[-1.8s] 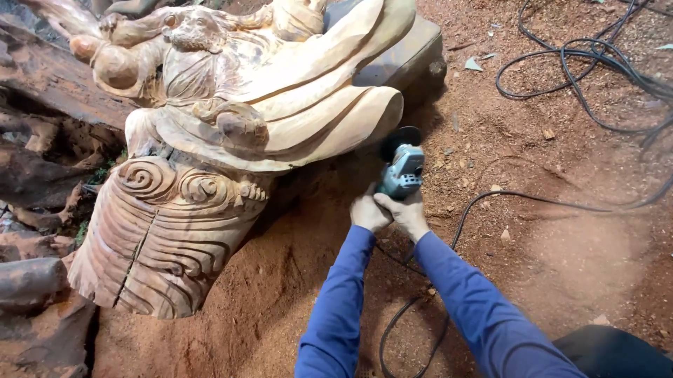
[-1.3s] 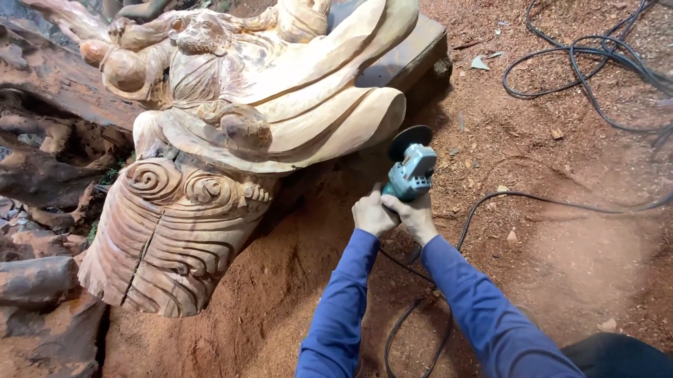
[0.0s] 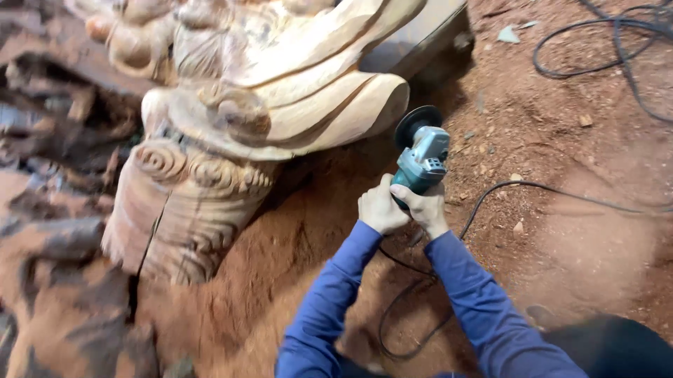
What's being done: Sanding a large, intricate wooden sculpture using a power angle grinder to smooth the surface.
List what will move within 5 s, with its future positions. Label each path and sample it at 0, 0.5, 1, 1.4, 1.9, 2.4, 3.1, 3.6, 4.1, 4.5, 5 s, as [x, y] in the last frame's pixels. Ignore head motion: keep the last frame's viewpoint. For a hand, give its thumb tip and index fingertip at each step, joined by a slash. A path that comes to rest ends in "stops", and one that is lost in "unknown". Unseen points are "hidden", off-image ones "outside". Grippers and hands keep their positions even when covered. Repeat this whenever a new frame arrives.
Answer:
teal angle grinder: [420, 167] [412, 161] [398, 166] [404, 160] [418, 152] [426, 145] [427, 147] [437, 139] [434, 136] [428, 147] [430, 154]
left hand: [402, 207]/[395, 189] [408, 209]/[394, 187] [392, 214]/[378, 190] [401, 210]/[384, 185] [418, 204]/[398, 182] [427, 199]/[404, 176] [428, 201]/[409, 177] [444, 196]/[418, 172] [442, 195]/[416, 171] [436, 202]/[412, 179] [430, 208]/[409, 182]
right hand: [390, 186]/[409, 174] [386, 183]/[399, 171] [374, 189]/[383, 169] [382, 183]/[390, 169] [394, 170]/[401, 164] [404, 165]/[410, 155] [406, 169]/[413, 160] [419, 156]/[424, 152] [423, 152]/[427, 149] [409, 163]/[414, 154] [414, 171]/[418, 169]

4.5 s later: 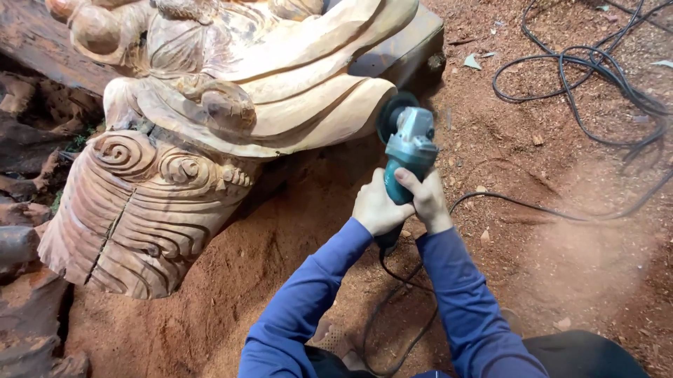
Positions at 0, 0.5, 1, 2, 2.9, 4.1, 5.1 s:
teal angle grinder: [409, 152] [409, 160] [399, 171] [405, 161] [389, 172] [346, 192] [388, 184]
left hand: [416, 205]/[392, 184] [409, 213]/[388, 188] [387, 220]/[373, 191] [405, 210]/[382, 186] [385, 220]/[367, 194] [417, 207]/[397, 187] [479, 209]/[463, 183]
right hand: [393, 165]/[396, 159] [395, 175]/[397, 174] [381, 185]/[383, 177] [393, 175]/[392, 168] [375, 187]/[379, 175] [347, 214]/[362, 189] [393, 214]/[406, 178]

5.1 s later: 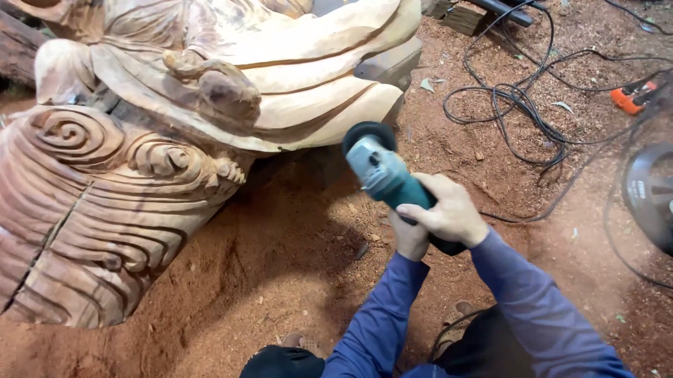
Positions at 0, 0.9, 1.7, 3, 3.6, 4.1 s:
teal angle grinder: [391, 181] [438, 157] [445, 128] [410, 112] [414, 92] [462, 75]
left hand: [475, 204]/[459, 182] [499, 185]/[468, 167] [509, 141]/[481, 136] [517, 64]/[483, 95] [511, 63]/[466, 89] [535, 49]/[499, 80]
right hand: [398, 208]/[406, 176] [450, 187]/[456, 155] [460, 144]/[465, 124] [407, 105]/[436, 113] [417, 73]/[435, 90] [461, 76]/[475, 91]

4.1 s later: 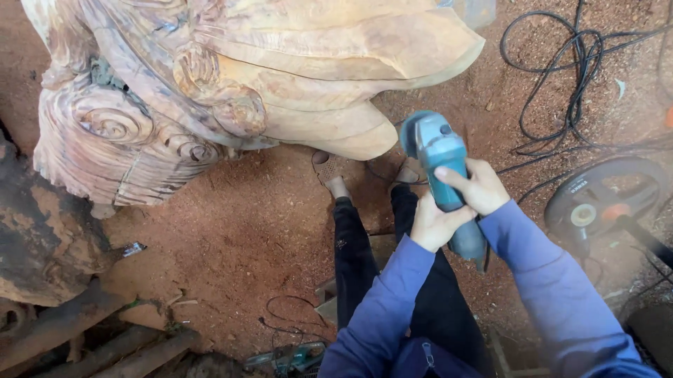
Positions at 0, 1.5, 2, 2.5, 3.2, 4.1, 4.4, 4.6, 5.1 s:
teal angle grinder: [445, 164] [440, 174] [445, 168] [431, 170] [429, 159] [450, 144] [449, 157] [480, 173] [541, 251]
left hand: [478, 210]/[460, 188] [478, 220]/[452, 190] [481, 212]/[455, 181] [480, 202]/[450, 179] [478, 209]/[456, 189] [488, 212]/[452, 184] [483, 221]/[457, 191] [450, 252]/[442, 234] [401, 302]/[398, 291]
right hand: [438, 172]/[446, 177] [435, 197]/[439, 176] [442, 184]/[448, 176] [427, 182]/[437, 177] [427, 185]/[442, 161] [438, 165]/[437, 159] [439, 173]/[441, 169] [479, 193]/[466, 185] [557, 259]/[507, 244]

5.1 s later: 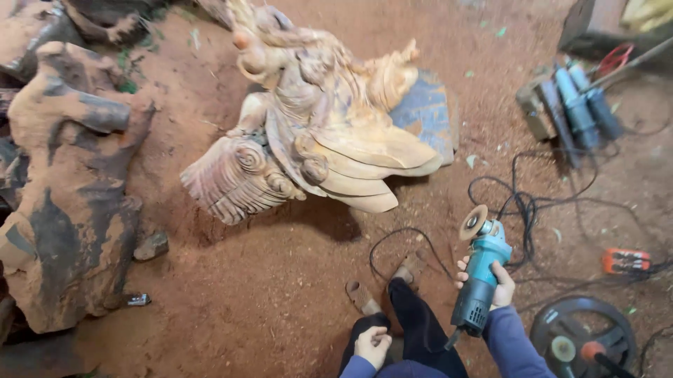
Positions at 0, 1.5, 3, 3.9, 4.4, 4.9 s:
teal angle grinder: [486, 259] [575, 203] [423, 78] [424, 66] [408, 68] [397, 55]
left hand: [389, 337]/[388, 330] [548, 308]/[519, 277] [442, 73]/[443, 73] [440, 54]/[439, 65] [419, 54]/[423, 62] [402, 42]/[416, 57]
right hand: [495, 262]/[464, 258] [534, 237]/[543, 218] [442, 84]/[432, 58] [437, 68]/[425, 50] [428, 75]/[417, 54] [410, 63]/[412, 45]

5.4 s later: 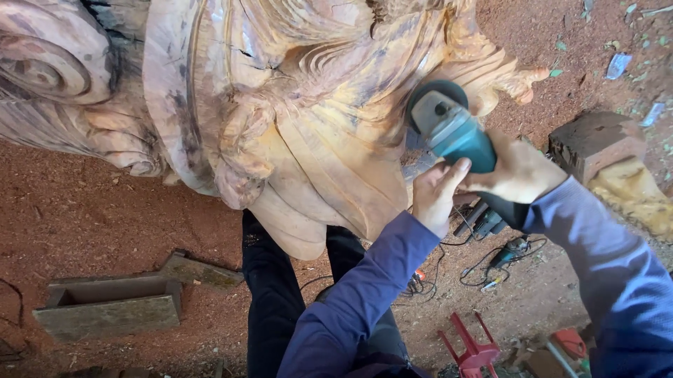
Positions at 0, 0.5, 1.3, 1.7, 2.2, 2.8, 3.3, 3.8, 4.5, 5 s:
teal angle grinder: [460, 136] [468, 133] [397, 143] [400, 148] [408, 161] [374, 165] [377, 166] [376, 169] [406, 173] [455, 190]
left hand: [465, 162]/[470, 169] [466, 190]/[473, 179] [404, 185]/[386, 156] [404, 191]/[384, 163] [406, 199]/[392, 182] [389, 193]/[372, 181] [390, 199]/[374, 190] [389, 200]/[372, 190] [417, 201]/[397, 191] [451, 219]/[438, 206]
right hand: [458, 184]/[484, 150] [462, 178]/[479, 147] [378, 190]/[398, 159] [382, 191]/[399, 164] [389, 201]/[408, 172] [375, 200]/[394, 164] [379, 203]/[398, 170] [376, 201]/[398, 169] [402, 204]/[420, 174] [434, 220]/[456, 193]

